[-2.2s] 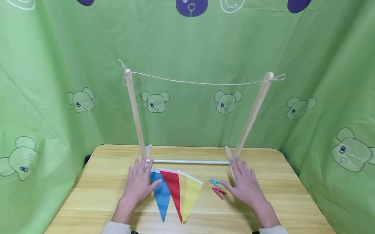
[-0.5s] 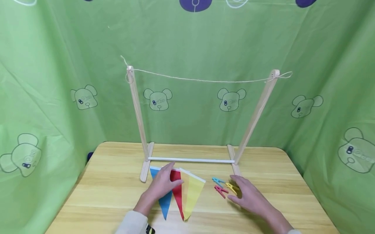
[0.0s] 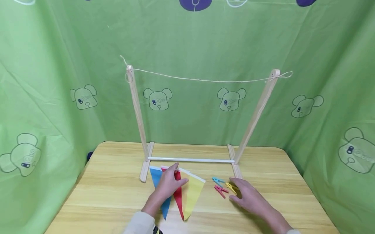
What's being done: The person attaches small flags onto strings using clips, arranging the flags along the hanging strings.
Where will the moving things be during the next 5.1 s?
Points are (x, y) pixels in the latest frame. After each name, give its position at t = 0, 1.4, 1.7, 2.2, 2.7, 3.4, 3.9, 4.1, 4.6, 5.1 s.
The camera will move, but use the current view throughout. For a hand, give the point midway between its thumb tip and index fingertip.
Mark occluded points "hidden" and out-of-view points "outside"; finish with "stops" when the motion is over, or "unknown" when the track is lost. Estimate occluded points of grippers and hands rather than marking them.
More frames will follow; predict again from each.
yellow triangular flag: (192, 190) (192, 190) (192, 190) (191, 191) (190, 190) (188, 189) (188, 189) (188, 188) (189, 184) (190, 183)
red triangular flag: (178, 192) (178, 192) (178, 192) (178, 192) (178, 192) (176, 214) (173, 213) (173, 214) (180, 195) (180, 195)

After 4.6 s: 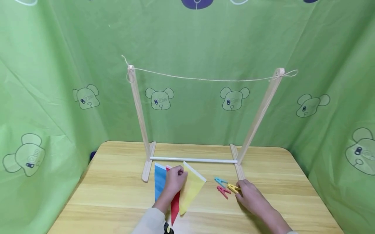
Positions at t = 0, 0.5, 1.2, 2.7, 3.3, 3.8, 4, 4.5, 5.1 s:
yellow triangular flag: (192, 185) (192, 183) (191, 180) (194, 162) (199, 152) (206, 145) (209, 144) (214, 138) (221, 127)
yellow clothespin: (233, 188) (234, 184) (237, 179) (238, 157) (241, 146) (244, 134) (247, 130) (250, 118) (251, 105)
left hand: (195, 173) (197, 170) (196, 166) (198, 151) (203, 143) (208, 137) (211, 136) (217, 129) (223, 117)
right hand: (244, 190) (245, 184) (247, 179) (250, 158) (254, 148) (258, 137) (261, 132) (264, 120) (267, 106)

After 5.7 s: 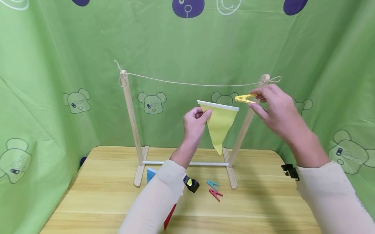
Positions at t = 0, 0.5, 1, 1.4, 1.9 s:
yellow triangular flag: (219, 122) (222, 116) (227, 113) (230, 110) (234, 108)
yellow clothespin: (244, 99) (245, 92) (248, 83) (248, 81) (253, 80)
left hand: (219, 111) (222, 106) (226, 103) (229, 100) (233, 97)
right hand: (258, 100) (259, 93) (262, 85) (262, 82) (267, 80)

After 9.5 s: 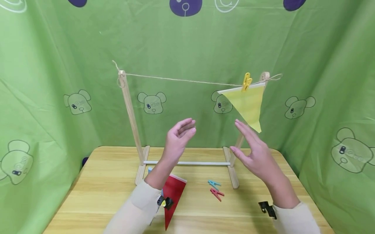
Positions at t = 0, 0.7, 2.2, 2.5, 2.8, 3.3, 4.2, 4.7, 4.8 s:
blue triangular flag: (150, 171) (150, 171) (150, 171) (150, 171) (150, 171) (155, 200) stops
left hand: (203, 124) (187, 145) (173, 172) stops
right hand: (242, 136) (231, 152) (223, 177) (222, 178) (223, 180) (224, 182) (226, 195) stops

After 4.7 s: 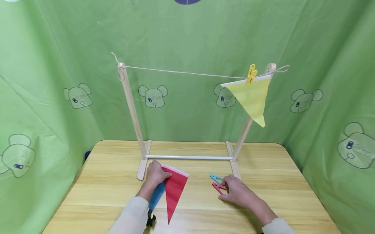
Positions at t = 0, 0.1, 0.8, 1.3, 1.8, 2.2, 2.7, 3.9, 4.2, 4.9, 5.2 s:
red triangular flag: (174, 188) (174, 188) (174, 188) (174, 188) (174, 186) (175, 184) (175, 181) (175, 180) (175, 180) (176, 174) (178, 172)
blue triangular flag: (158, 195) (158, 195) (158, 195) (157, 193) (157, 192) (159, 189) stops
red clothespin: (219, 188) (218, 188) (218, 187) (218, 188) (218, 188) (218, 188) (219, 187) (219, 189) (220, 189) (222, 180) (222, 174)
left hand: (175, 169) (175, 169) (175, 170) (175, 172) (174, 172) (175, 170) (176, 169) (177, 167) (178, 166) (179, 160) (180, 157)
right hand: (229, 191) (229, 191) (230, 190) (230, 190) (230, 190) (230, 190) (230, 190) (231, 190) (231, 189) (233, 181) (233, 175)

